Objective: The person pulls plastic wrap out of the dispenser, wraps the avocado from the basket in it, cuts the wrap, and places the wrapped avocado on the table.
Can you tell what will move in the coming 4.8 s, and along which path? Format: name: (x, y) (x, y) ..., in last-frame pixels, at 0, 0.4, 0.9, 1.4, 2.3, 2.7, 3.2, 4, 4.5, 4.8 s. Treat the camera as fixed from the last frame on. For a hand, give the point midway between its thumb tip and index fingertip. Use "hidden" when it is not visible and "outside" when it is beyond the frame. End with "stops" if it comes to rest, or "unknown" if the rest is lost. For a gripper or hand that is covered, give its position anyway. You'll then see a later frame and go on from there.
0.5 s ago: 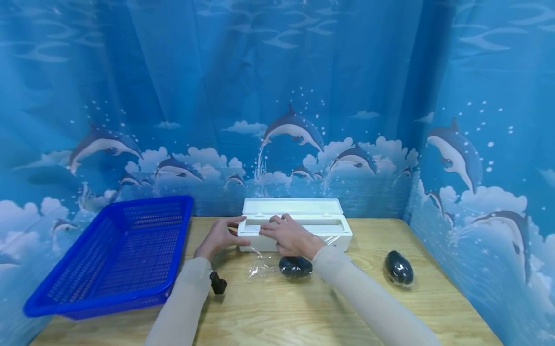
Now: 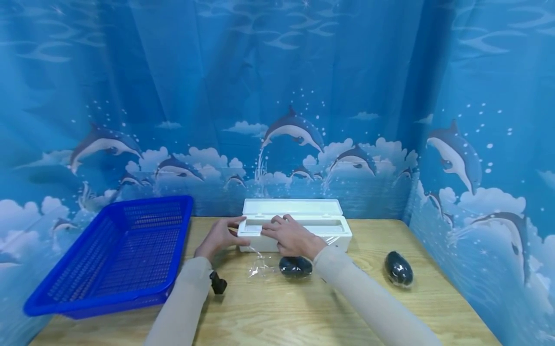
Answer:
right hand: (267, 237) (269, 236) (277, 236) (289, 236) (294, 237) (298, 237) (300, 237) (304, 237) (315, 236) (325, 236)

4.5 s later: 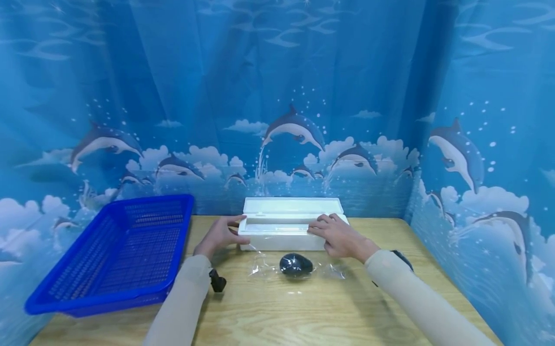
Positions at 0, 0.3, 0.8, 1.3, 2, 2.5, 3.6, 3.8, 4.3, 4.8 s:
left hand: (247, 228) (247, 228) (247, 228) (247, 228) (247, 228) (247, 228) (246, 229) (246, 229) (246, 229) (262, 229)
right hand: (316, 235) (326, 235) (329, 235) (331, 235) (331, 235) (333, 235) (350, 234) (352, 235) (334, 241) (304, 265)

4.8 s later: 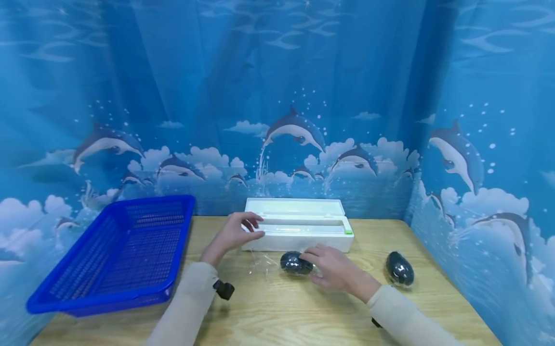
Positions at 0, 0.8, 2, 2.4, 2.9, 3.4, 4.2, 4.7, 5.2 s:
dark avocado: (297, 262) (296, 263) (296, 269) (295, 273) (294, 274) (293, 269) (293, 273) (290, 273) (286, 271)
clear plastic wrap sheet: (292, 261) (294, 263) (296, 269) (295, 273) (294, 274) (293, 270) (298, 287) (290, 287) (284, 287)
left hand: (263, 229) (291, 266) (291, 273) (290, 278) (286, 279) (291, 265) (292, 260) (291, 268) (285, 268)
right hand: (304, 266) (298, 268) (297, 272) (297, 275) (294, 266) (290, 263) stops

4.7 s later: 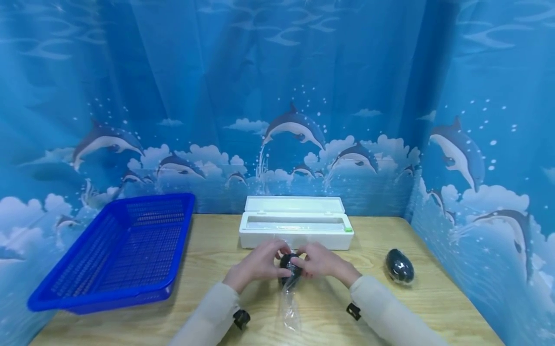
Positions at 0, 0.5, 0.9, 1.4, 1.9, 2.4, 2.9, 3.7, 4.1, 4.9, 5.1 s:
left hand: (291, 265) (285, 265) (291, 265) (293, 265) (295, 265) (299, 263) (301, 265) (299, 276) (300, 276) (294, 265) (294, 264)
right hand: (293, 260) (292, 257) (297, 257) (291, 259) (290, 258) (290, 258) (294, 263) (296, 269) (297, 270) (295, 263) (294, 262)

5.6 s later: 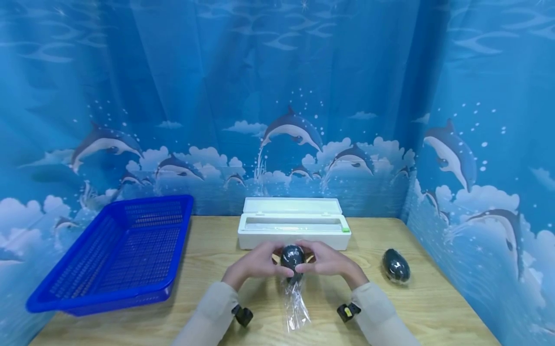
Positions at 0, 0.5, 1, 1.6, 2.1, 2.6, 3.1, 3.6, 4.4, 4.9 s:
dark avocado: (292, 260) (291, 258) (290, 252) (292, 248) (290, 252) (291, 254) (290, 257) (291, 269) (288, 276) (288, 275)
clear plastic wrap sheet: (294, 281) (292, 278) (290, 269) (289, 260) (288, 254) (290, 254) (288, 258) (290, 268) stops
left hand: (293, 265) (292, 263) (291, 254) (291, 249) (287, 240) (286, 243) (288, 252) (288, 260) stops
right hand: (292, 258) (290, 256) (290, 250) (297, 240) (299, 244) (298, 248) (293, 248) (294, 258) (292, 272) (289, 265)

